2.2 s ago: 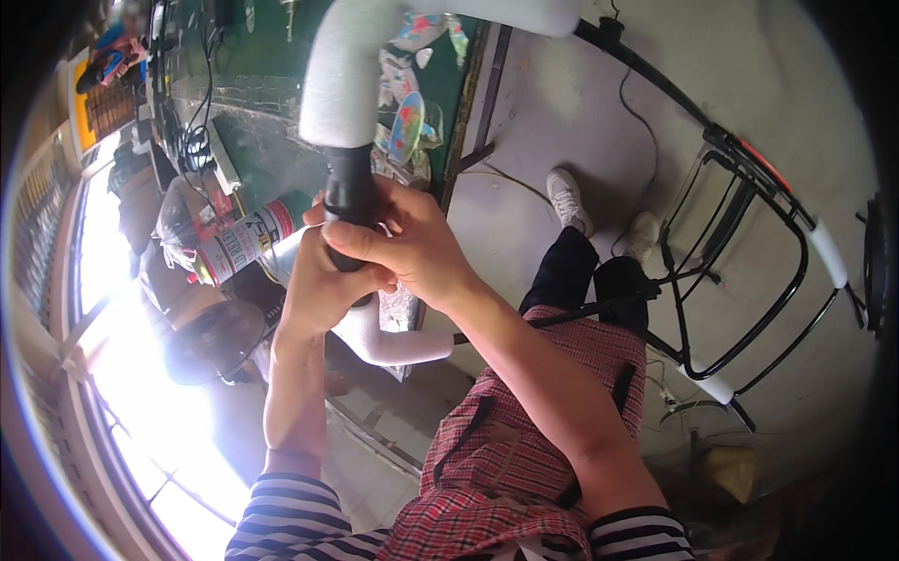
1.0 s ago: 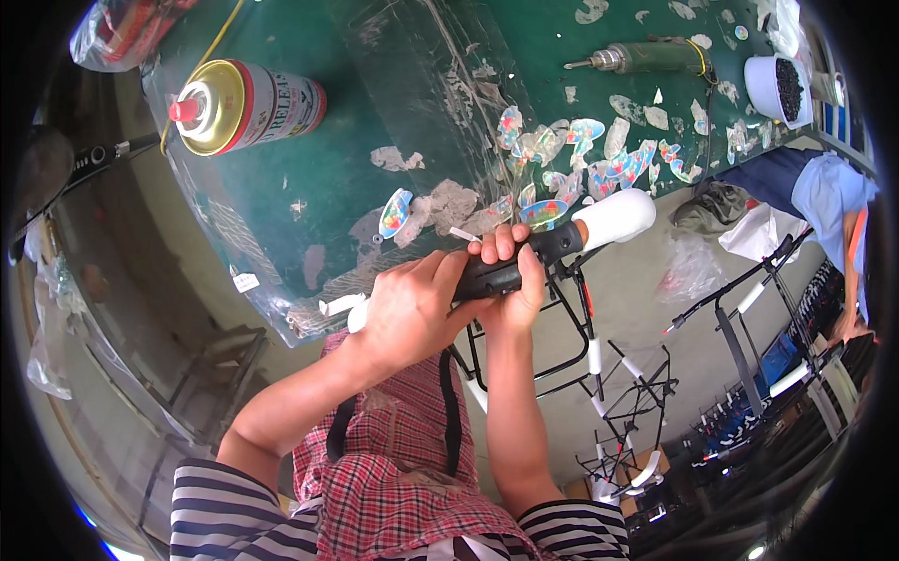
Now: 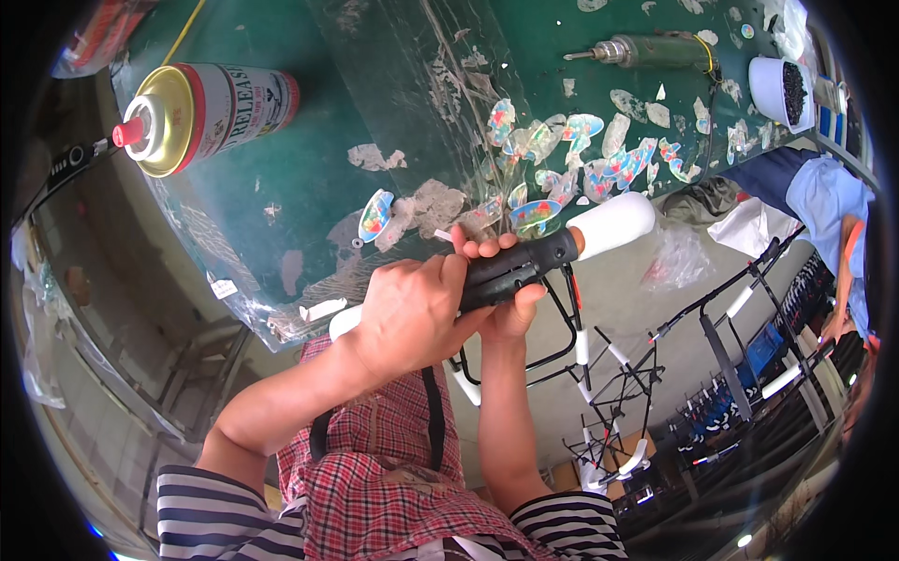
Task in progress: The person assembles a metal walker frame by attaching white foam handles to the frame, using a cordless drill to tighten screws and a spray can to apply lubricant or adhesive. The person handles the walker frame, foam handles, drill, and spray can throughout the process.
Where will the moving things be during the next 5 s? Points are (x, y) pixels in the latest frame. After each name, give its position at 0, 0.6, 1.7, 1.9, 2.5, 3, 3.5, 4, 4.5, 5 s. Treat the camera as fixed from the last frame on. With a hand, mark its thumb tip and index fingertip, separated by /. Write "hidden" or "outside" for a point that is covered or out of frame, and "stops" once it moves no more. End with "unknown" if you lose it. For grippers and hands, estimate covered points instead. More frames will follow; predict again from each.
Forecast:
black metal walker frame with white foam handle: (492, 276) (493, 276) (494, 221) (494, 221) (493, 221) (496, 237) (476, 242) (494, 262) (491, 263) (508, 236)
left hand: (472, 311)/(455, 278) (474, 312)/(456, 273) (482, 237)/(461, 216) (481, 232)/(457, 210) (480, 244)/(453, 217) (493, 254)/(471, 243) (467, 283)/(444, 254) (483, 299)/(452, 271) (488, 300)/(453, 264) (496, 264)/(476, 235)
right hand: (540, 301)/(503, 237) (532, 299)/(500, 238) (499, 243)/(482, 224) (514, 247)/(492, 229) (560, 238)/(525, 213) (536, 255)/(513, 248) (505, 250)/(500, 225) (525, 276)/(510, 239) (524, 271)/(506, 235) (518, 254)/(501, 227)

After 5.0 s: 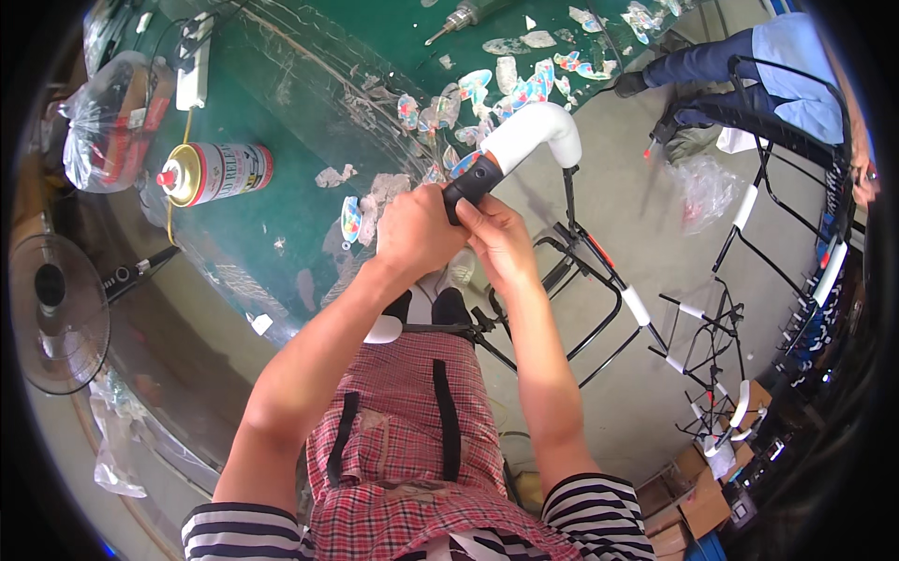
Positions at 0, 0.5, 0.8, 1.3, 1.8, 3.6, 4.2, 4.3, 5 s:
black metal walker frame with white foam handle: (461, 196) (440, 188) (435, 197) (435, 198) (444, 200) (447, 220) (453, 206) (454, 212) (444, 223)
left hand: (463, 224)/(440, 210) (441, 222)/(420, 207) (448, 230)/(439, 225) (446, 229)/(439, 224) (456, 231)/(439, 227) (454, 247)/(426, 226) (463, 236)/(454, 227) (466, 238)/(440, 212) (440, 276)/(416, 228)
right hand: (468, 202)/(452, 192) (521, 232)/(496, 225) (496, 250)/(473, 243) (467, 198)/(454, 184) (482, 200)/(461, 189) (459, 203)/(452, 192) (452, 198)/(455, 201) (461, 204)/(454, 195) (465, 208)/(453, 189)

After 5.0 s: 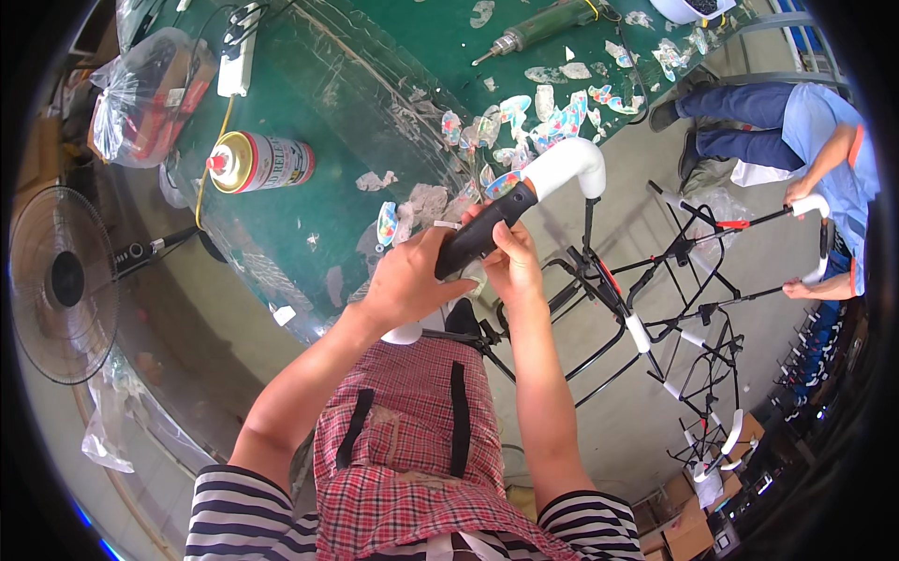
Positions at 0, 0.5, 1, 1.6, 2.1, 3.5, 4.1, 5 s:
green electric screwdriver: (548, 25) (548, 25) (548, 25) (548, 25) (548, 25) (548, 25) (556, 16) (628, 208)
left hand: (469, 284)/(450, 238) (479, 260)/(459, 236) (482, 257)/(463, 246) (476, 269)/(450, 247) (481, 271)/(468, 251) (484, 270)/(464, 230) (535, 54)/(509, 26) (465, 83)/(452, 76)
right hand: (499, 224)/(487, 205) (499, 226)/(485, 209) (483, 216)/(488, 214) (490, 226)/(481, 218) (496, 224)/(477, 221) (519, 223)/(497, 221) (572, 230)/(551, 224) (581, 223)/(590, 211)

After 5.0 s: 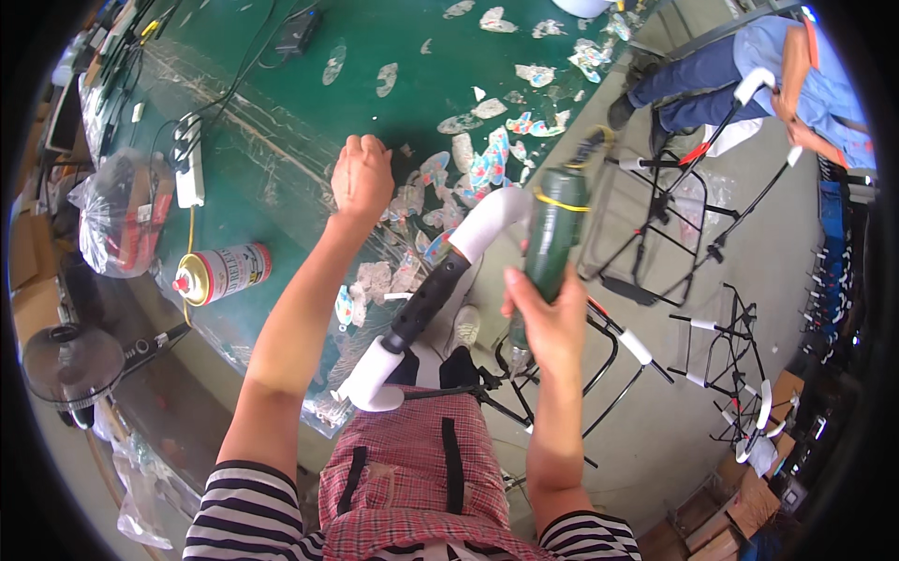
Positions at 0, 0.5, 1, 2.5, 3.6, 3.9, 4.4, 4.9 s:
green electric screwdriver: (551, 245) (611, 317) (582, 395) (431, 364) (520, 382) (501, 409) (462, 428) (457, 423)
left hand: (389, 153)/(376, 149) (430, 309)/(430, 310) (420, 357)/(427, 367) (446, 331)/(439, 301) (423, 164)/(412, 158) (399, 332)/(408, 335) (388, 357)/(390, 381) (411, 352)/(387, 310)
right hand: (511, 271)/(523, 254) (516, 335)/(545, 263) (549, 417)/(585, 349) (402, 345)/(433, 313) (490, 396)/(540, 345) (468, 437)/(522, 384) (424, 469)/(470, 430) (419, 452)/(474, 429)

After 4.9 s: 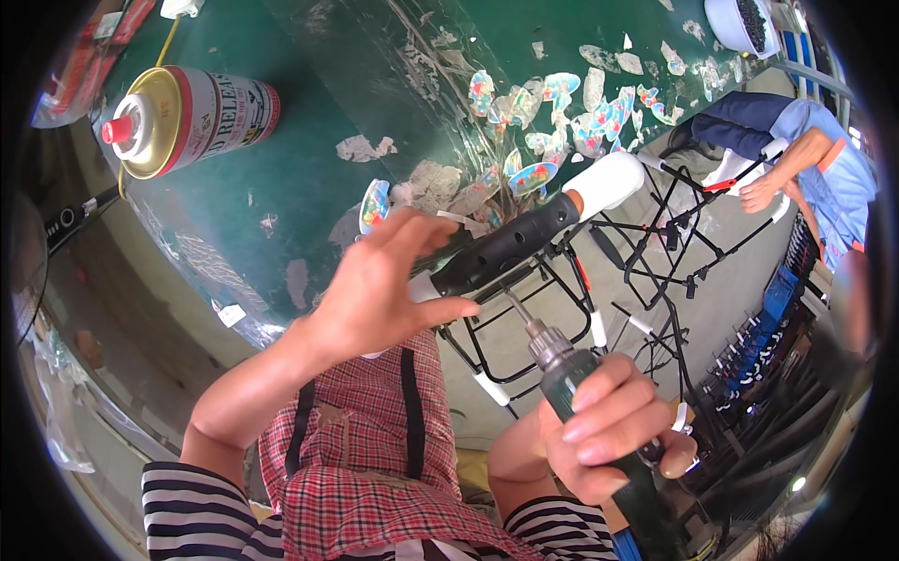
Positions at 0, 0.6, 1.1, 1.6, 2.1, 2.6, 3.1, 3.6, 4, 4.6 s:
green electric screwdriver: (615, 442) (582, 413) (580, 405) (584, 404) (654, 423) (673, 416) (669, 421) (647, 432) (638, 430) (645, 403)
left hand: (472, 306)/(447, 239) (476, 294)/(474, 261) (477, 295)/(473, 262) (480, 294)/(471, 265) (493, 162)/(476, 128) (553, 127)/(535, 125) (504, 331)/(500, 345) (500, 336)/(486, 359) (536, 385)/(503, 355) (495, 278)/(485, 252)
right hand: (600, 489)/(673, 459) (532, 418)/(609, 396) (529, 393)/(597, 370) (517, 388)/(588, 369) (635, 449)/(691, 408) (661, 436)/(692, 404) (655, 447)/(684, 412) (632, 464)/(672, 430) (644, 469)/(681, 435) (637, 400)/(678, 378)

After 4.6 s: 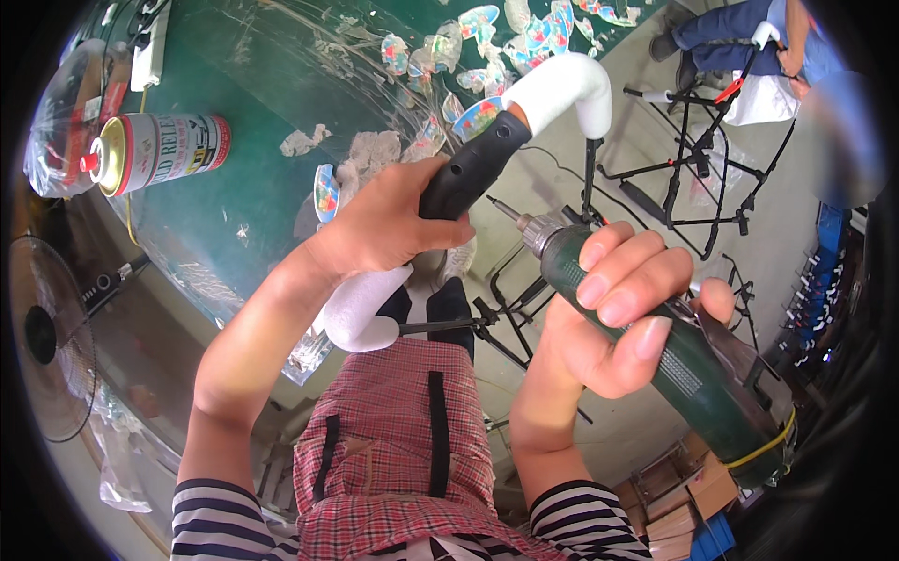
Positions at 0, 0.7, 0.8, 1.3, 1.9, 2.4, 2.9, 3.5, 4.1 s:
green electric screwdriver: (667, 344) (634, 328) (632, 324) (699, 340) (693, 399) (719, 476) (704, 492) (601, 432) (577, 401)
left hand: (465, 235)/(452, 211) (467, 235)/(460, 206) (466, 236)/(459, 207) (453, 131)/(434, 108) (450, 217)/(451, 224) (432, 300)/(429, 328) (402, 330)/(416, 310) (442, 255)/(429, 239) (443, 255)/(432, 250)
right hand: (652, 340)/(713, 287) (554, 256)/(637, 229) (552, 251)/(636, 222) (664, 360)/(752, 273) (668, 460)/(741, 377) (601, 499)/(679, 476) (593, 519)/(669, 503) (508, 423)/(613, 397) (468, 338)/(552, 315)

